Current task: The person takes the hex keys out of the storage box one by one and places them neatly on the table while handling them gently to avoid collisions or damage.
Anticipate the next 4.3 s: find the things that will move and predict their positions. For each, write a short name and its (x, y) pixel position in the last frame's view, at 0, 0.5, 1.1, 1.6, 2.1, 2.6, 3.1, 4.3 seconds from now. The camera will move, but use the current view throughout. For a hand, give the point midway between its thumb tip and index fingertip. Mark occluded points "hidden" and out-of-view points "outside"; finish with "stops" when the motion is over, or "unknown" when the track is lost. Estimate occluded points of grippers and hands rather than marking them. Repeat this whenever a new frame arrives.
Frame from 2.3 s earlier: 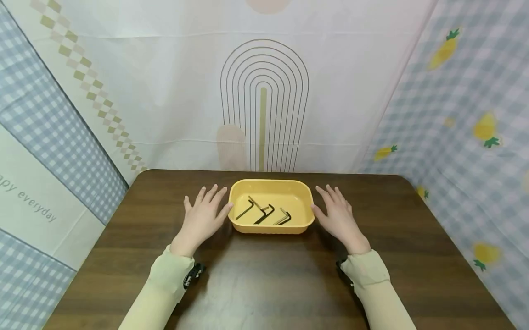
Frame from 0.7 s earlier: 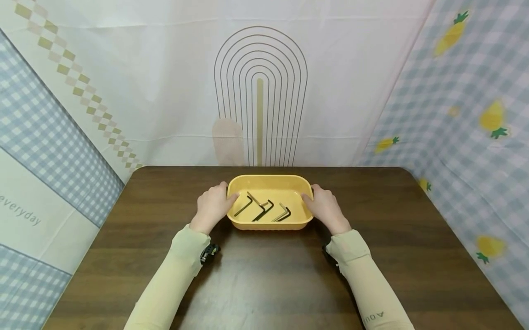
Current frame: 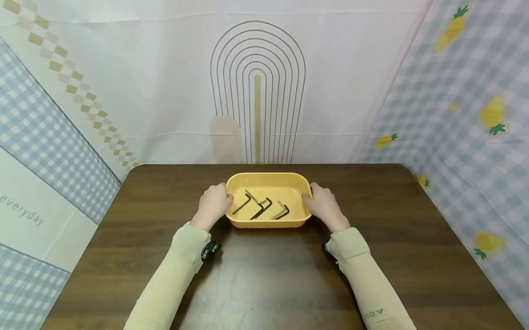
right hand: (308, 189) (310, 176) (300, 159) (284, 172) (285, 194) (287, 205) stops

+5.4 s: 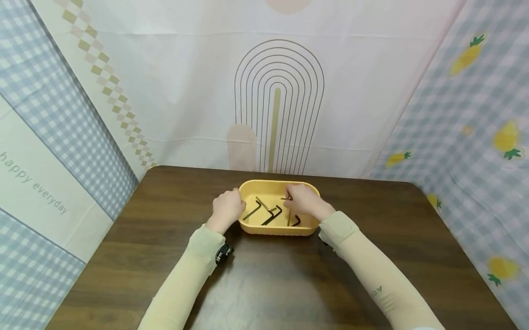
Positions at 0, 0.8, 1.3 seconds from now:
silver hex key: (289, 212) (297, 201) (329, 206)
right hand: (289, 201) (297, 191) (332, 195)

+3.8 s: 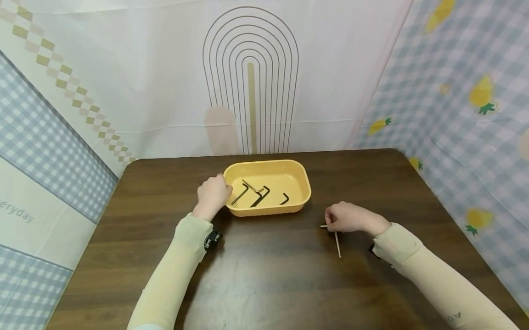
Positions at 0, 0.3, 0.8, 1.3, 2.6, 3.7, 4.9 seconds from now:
right hand: (332, 226) (333, 226) (332, 224) (332, 225) (331, 220) (305, 186) (294, 191)

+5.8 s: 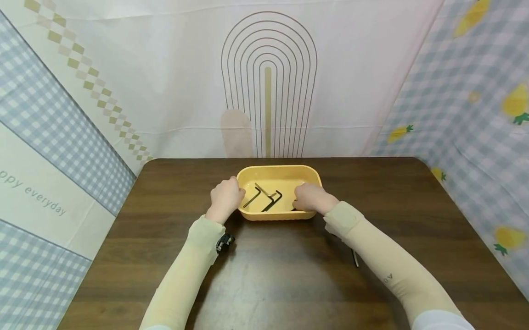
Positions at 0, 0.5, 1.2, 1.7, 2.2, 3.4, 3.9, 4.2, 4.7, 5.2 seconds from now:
black hex key: (294, 209) (292, 208) (290, 206) (292, 203) (291, 198) (291, 190) (300, 181) (307, 185) (321, 197) (328, 217)
right hand: (301, 203) (298, 204) (297, 201) (297, 196) (295, 190) (294, 185) (302, 174) (311, 174) (325, 188) (329, 208)

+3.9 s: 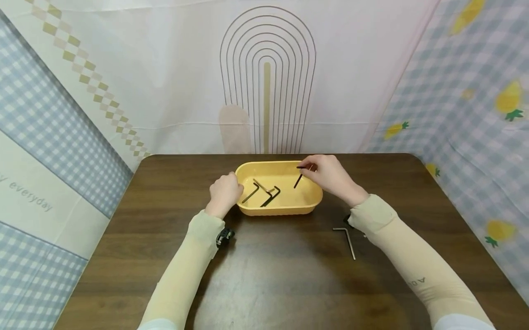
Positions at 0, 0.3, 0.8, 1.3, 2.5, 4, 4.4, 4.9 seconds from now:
black hex key: (299, 177) (306, 180) (320, 192) (327, 212) (329, 239) stops
right hand: (301, 170) (310, 170) (323, 183) (327, 203) (324, 226) (323, 231) stops

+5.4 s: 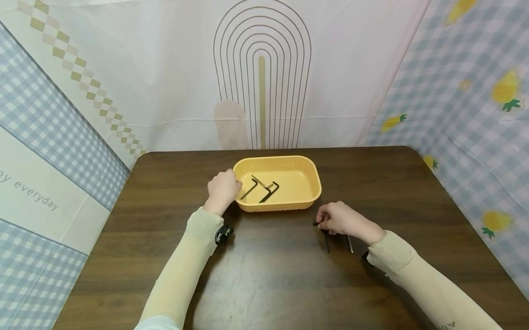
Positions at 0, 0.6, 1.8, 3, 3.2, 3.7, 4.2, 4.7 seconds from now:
right hand: (320, 225) (320, 224) (322, 205) (282, 177) (281, 178) (281, 185) (280, 184) (285, 184)

